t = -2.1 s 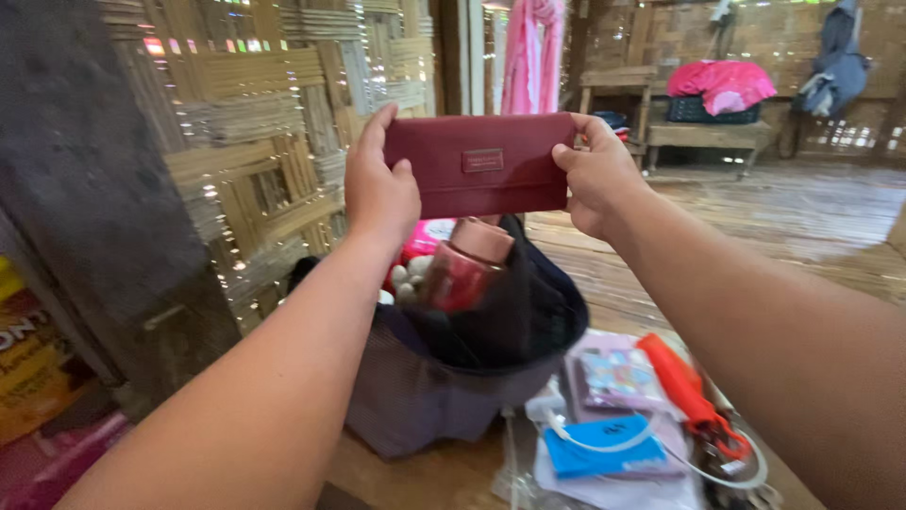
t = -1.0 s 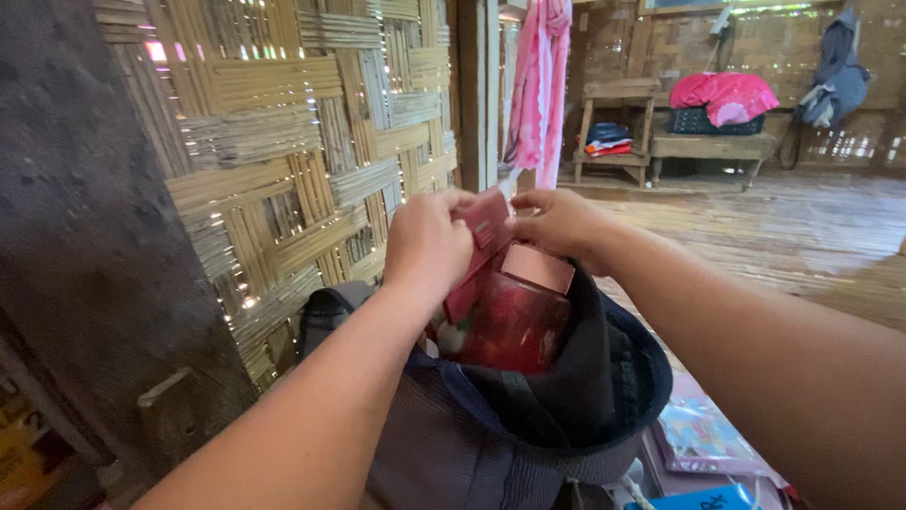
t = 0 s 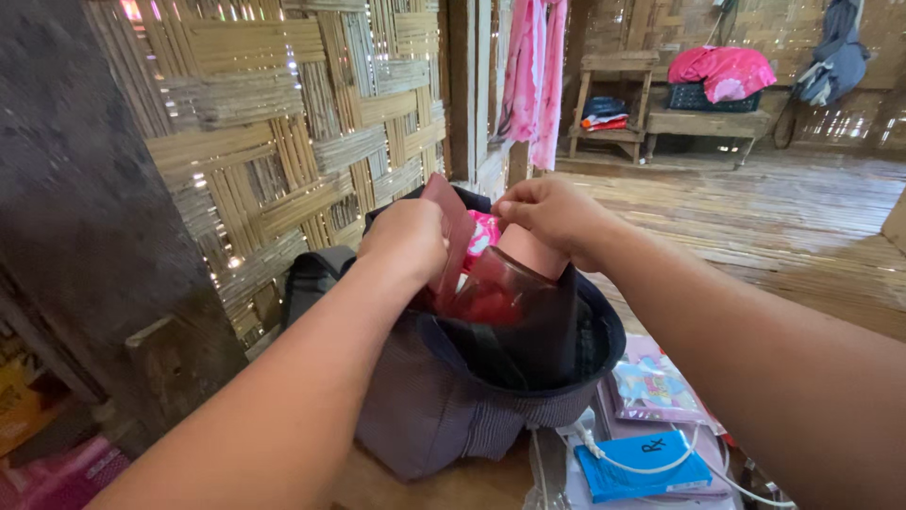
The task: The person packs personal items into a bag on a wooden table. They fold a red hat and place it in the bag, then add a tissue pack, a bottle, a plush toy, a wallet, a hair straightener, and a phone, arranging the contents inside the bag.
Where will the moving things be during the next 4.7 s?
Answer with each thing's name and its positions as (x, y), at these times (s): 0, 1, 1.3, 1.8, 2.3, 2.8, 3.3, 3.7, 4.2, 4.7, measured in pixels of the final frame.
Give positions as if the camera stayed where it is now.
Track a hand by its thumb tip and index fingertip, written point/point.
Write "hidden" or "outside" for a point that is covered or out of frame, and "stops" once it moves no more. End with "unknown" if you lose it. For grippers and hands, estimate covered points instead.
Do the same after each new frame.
maroon flap wallet: (447, 244) (446, 233) (444, 243) (448, 231) (449, 235) (462, 239) (470, 245) (477, 242) (462, 290) hidden
left hand: (437, 249)/(441, 242) (453, 271)/(426, 225) (429, 275)/(424, 264) (466, 260)/(468, 232) (478, 265)/(475, 261) (460, 282)/(469, 239) (446, 282)/(470, 242) (454, 280)/(448, 214) (429, 288)/(489, 275) (470, 276)/(476, 256)
right hand: (501, 207)/(495, 218) (508, 204)/(503, 212) (507, 206)/(502, 216) (513, 198)/(507, 192) (514, 184)/(523, 183) (510, 208)/(517, 209) (508, 225)/(504, 218) (510, 229)/(505, 223) (509, 235)/(504, 230) (514, 230)/(520, 224)

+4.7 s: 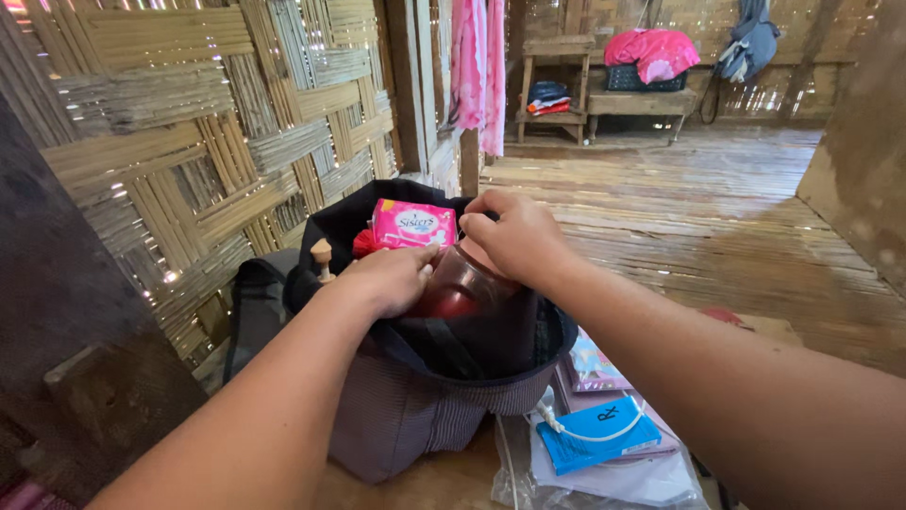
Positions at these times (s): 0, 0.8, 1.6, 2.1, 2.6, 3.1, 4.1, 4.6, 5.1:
red zippered wristlet pouch: (725, 319) (725, 319) (725, 319) (828, 385) (856, 381) outside outside (855, 382) (880, 396)
left hand: (428, 270)/(433, 249) (475, 232)/(451, 199) (693, 370)/(693, 311) (722, 405)/(706, 336) (724, 415)/(700, 342) (727, 369)/(702, 297) (701, 311)/(673, 292) (648, 317)/(625, 306) (650, 322)/(618, 314)
right hand: (468, 221)/(473, 215) (514, 217)/(519, 183) (714, 329)/(720, 296) (745, 408)/(766, 361) (772, 411)/(802, 356) (816, 339)/(800, 329) (790, 349)/(765, 337) (785, 339)/(760, 338) (801, 344)/(771, 349)

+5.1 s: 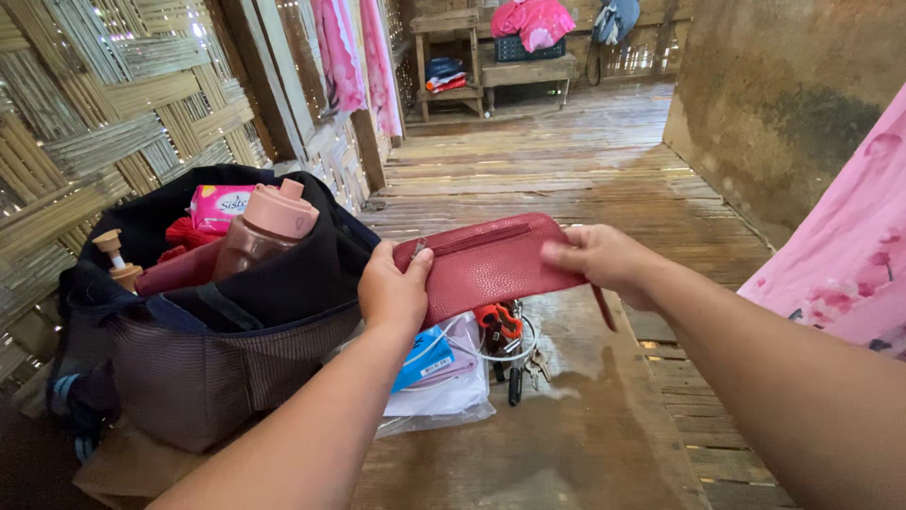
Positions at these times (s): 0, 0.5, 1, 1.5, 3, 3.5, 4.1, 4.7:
red zippered wristlet pouch: (490, 264) (482, 269) (508, 248) (473, 249) (403, 180) (180, 52) (162, 172) (202, 213)
left hand: (427, 251)/(407, 250) (508, 317)/(505, 237) (435, 269)/(448, 242) (421, 257)/(435, 245) (358, 189)/(370, 161) (134, 91)/(143, 45) (75, 197)/(90, 159) (144, 232)/(167, 203)
right hand: (548, 248)/(535, 257) (540, 256)/(525, 254) (559, 245)/(568, 213) (530, 263)/(521, 250) (510, 170)/(512, 165) (336, 62)/(340, 57) (292, 171)/(278, 156) (293, 187)/(279, 177)

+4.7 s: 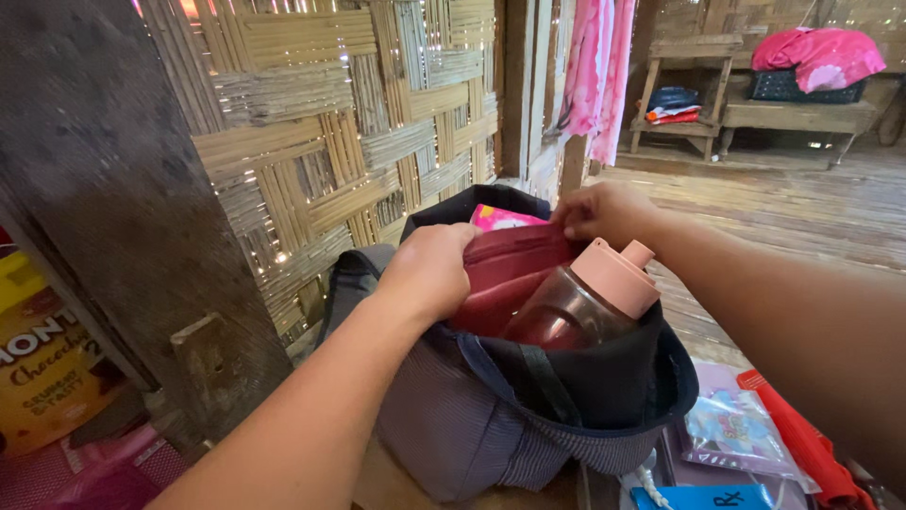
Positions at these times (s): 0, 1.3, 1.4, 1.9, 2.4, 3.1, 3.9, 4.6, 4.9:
red zippered wristlet pouch: (510, 259) (510, 264) (509, 267) (485, 270) (461, 274) stops
left hand: (455, 267)/(479, 240) (533, 285)/(509, 255) (530, 282)/(512, 255) (541, 261)/(527, 243) (764, 365)/(788, 293) outside/(828, 487) outside/(881, 509) outside outside/(890, 503)
right hand: (571, 236)/(558, 221) (568, 239)/(555, 239) (572, 233)/(555, 228) (617, 252)/(608, 216) (762, 335)/(759, 275) outside/(881, 461) outside outside outside

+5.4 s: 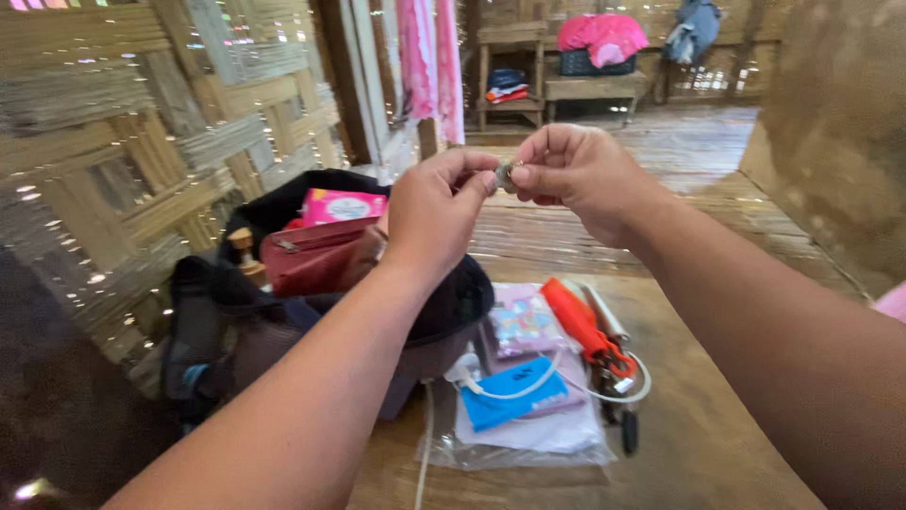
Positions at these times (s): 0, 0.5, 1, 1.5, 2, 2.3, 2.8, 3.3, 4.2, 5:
small bunch of metal keys: (504, 176) (389, 141) (341, 210) hidden hidden hidden hidden hidden hidden hidden
orange plastic comb: (592, 329) (592, 329) (592, 329) (592, 329) (592, 329) (592, 329) (592, 329) (592, 329) (593, 320) (617, 276)
left hand: (488, 175)/(493, 165) (380, 145)/(384, 141) (333, 207)/(327, 206) (333, 202)/(329, 166) (351, 192)/(335, 157) (392, 184)/(369, 141) (566, 229)/(558, 187) (602, 334)/(587, 284) (609, 351)/(601, 311) (615, 273)/(614, 275)
right hand: (518, 174)/(519, 166) (394, 145)/(395, 133) (379, 180)/(378, 169) (378, 179)/(379, 159) (383, 183)/(400, 138) (440, 173)/(449, 141) (570, 243)/(565, 201) (611, 314)/(609, 300) (625, 325)/(633, 329) (648, 257)/(664, 282)

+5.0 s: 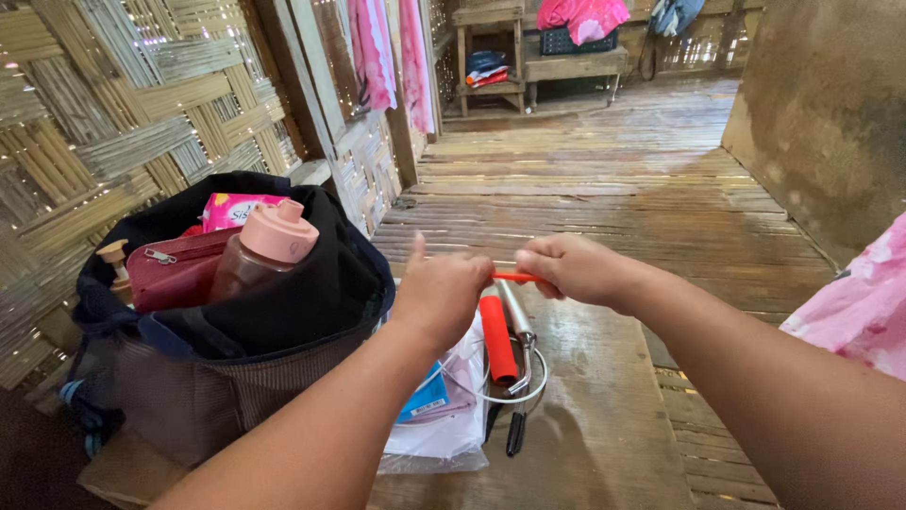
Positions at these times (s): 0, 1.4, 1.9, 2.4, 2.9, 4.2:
orange plastic comb: (512, 276) (431, 203) (288, 148) (254, 240) hidden hidden
left hand: (480, 280)/(484, 280) (358, 211)/(379, 192) (179, 150)/(196, 135) (159, 241)/(176, 239) (195, 235)/(195, 228) (381, 247)/(376, 202)
right hand: (516, 260)/(536, 286) (424, 199)/(433, 195) (282, 148)/(281, 131) (249, 180)/(259, 175) (205, 197)/(226, 172) (438, 239)/(437, 217)

